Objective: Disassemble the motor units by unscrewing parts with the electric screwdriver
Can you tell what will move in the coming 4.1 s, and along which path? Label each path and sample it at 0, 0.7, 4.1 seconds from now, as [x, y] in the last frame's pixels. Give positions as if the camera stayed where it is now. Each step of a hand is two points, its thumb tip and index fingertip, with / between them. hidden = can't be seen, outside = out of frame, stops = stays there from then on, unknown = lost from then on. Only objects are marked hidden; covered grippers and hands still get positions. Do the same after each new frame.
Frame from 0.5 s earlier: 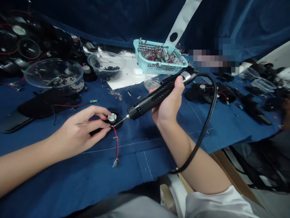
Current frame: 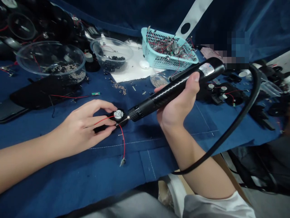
black electric screwdriver: [174, 90] [181, 90] [183, 88]
left hand: [113, 124]/[115, 126] [113, 122]/[115, 124] [103, 138]/[104, 138]
right hand: [198, 74]/[175, 78] [200, 81]/[176, 73] [191, 87]/[177, 72]

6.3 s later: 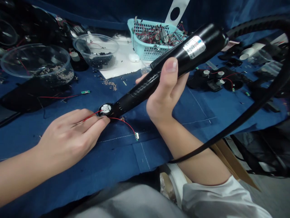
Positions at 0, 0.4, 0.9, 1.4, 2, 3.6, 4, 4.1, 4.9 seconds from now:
black electric screwdriver: [167, 71] [171, 72] [170, 70] hidden hidden [187, 51] [168, 58] [168, 59] [169, 57]
black oblong plastic housing: [6, 116] [6, 116] [6, 116] [6, 116] [6, 116] hidden [67, 138] [71, 137] [71, 133]
left hand: [102, 123]/[109, 121] [104, 116]/[103, 120] [103, 117]/[101, 121] [103, 119]/[101, 121] [109, 120]/[112, 110] unknown
right hand: [166, 61]/[159, 55] [162, 65]/[155, 53] [172, 63]/[164, 63] unknown

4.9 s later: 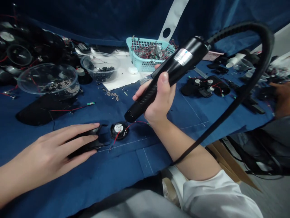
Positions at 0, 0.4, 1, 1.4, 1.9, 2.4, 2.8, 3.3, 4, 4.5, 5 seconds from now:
black electric screwdriver: [165, 78] [165, 75] [161, 74] [159, 75] [160, 74] [162, 71] [161, 70] [215, 65] [219, 67] [198, 77] [193, 75]
black oblong plastic housing: [84, 142] [101, 143] [104, 142] [99, 148] [99, 152] [97, 151] [99, 149] [98, 145] stops
tiny black screw: hidden hidden hidden hidden hidden hidden hidden hidden hidden [142, 92] [104, 122]
left hand: [91, 149]/[99, 140] [113, 144]/[116, 135] [115, 146]/[116, 140] [107, 150]/[113, 137] [110, 154]/[116, 142] [102, 155]/[112, 140] [111, 149]/[114, 139] unknown
right hand: [163, 73]/[154, 68] [156, 80]/[148, 78] [148, 76]/[144, 71] [147, 75]/[146, 75] [148, 74]/[145, 75] [147, 72]/[144, 72] [144, 75]/[141, 67] [221, 60]/[205, 57] [219, 62]/[233, 51] [238, 63]/[211, 65] [271, 37]/[193, 52]

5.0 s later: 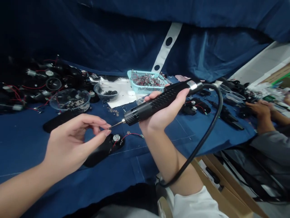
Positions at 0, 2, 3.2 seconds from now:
black electric screwdriver: [161, 102] hidden [122, 91]
black oblong plastic housing: [100, 152] [104, 143] hidden
left hand: [108, 130]/[107, 125] [113, 145]/[111, 136] unknown

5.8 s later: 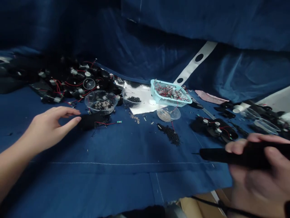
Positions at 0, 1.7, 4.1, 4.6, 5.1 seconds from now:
black electric screwdriver: [249, 156] hidden [174, 113] hidden hidden
small green circuit board with red wire: [119, 122] [119, 122] [127, 139] [127, 139] [126, 135]
left hand: [82, 117]/[79, 115] [90, 130]/[91, 121] [127, 138]/[125, 140] [128, 139]/[126, 140] [124, 135]/[125, 135]

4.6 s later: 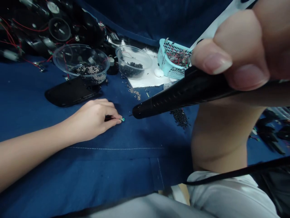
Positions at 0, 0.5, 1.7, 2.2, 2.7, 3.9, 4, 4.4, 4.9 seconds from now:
black electric screwdriver: hidden hidden [160, 65] [158, 68] [216, 100] [217, 100] [215, 99] [196, 96] [187, 96]
black oblong plastic housing: [71, 92] [71, 92] [71, 92] [71, 92] hidden hidden [68, 88] [55, 90] [35, 96]
small green circuit board with red wire: [122, 119] [120, 113] stops
round black motor unit with red wires: hidden hidden outside outside [105, 99] [138, 97] stops
left hand: [122, 119]/[120, 120] [117, 114]/[120, 113] outside unknown

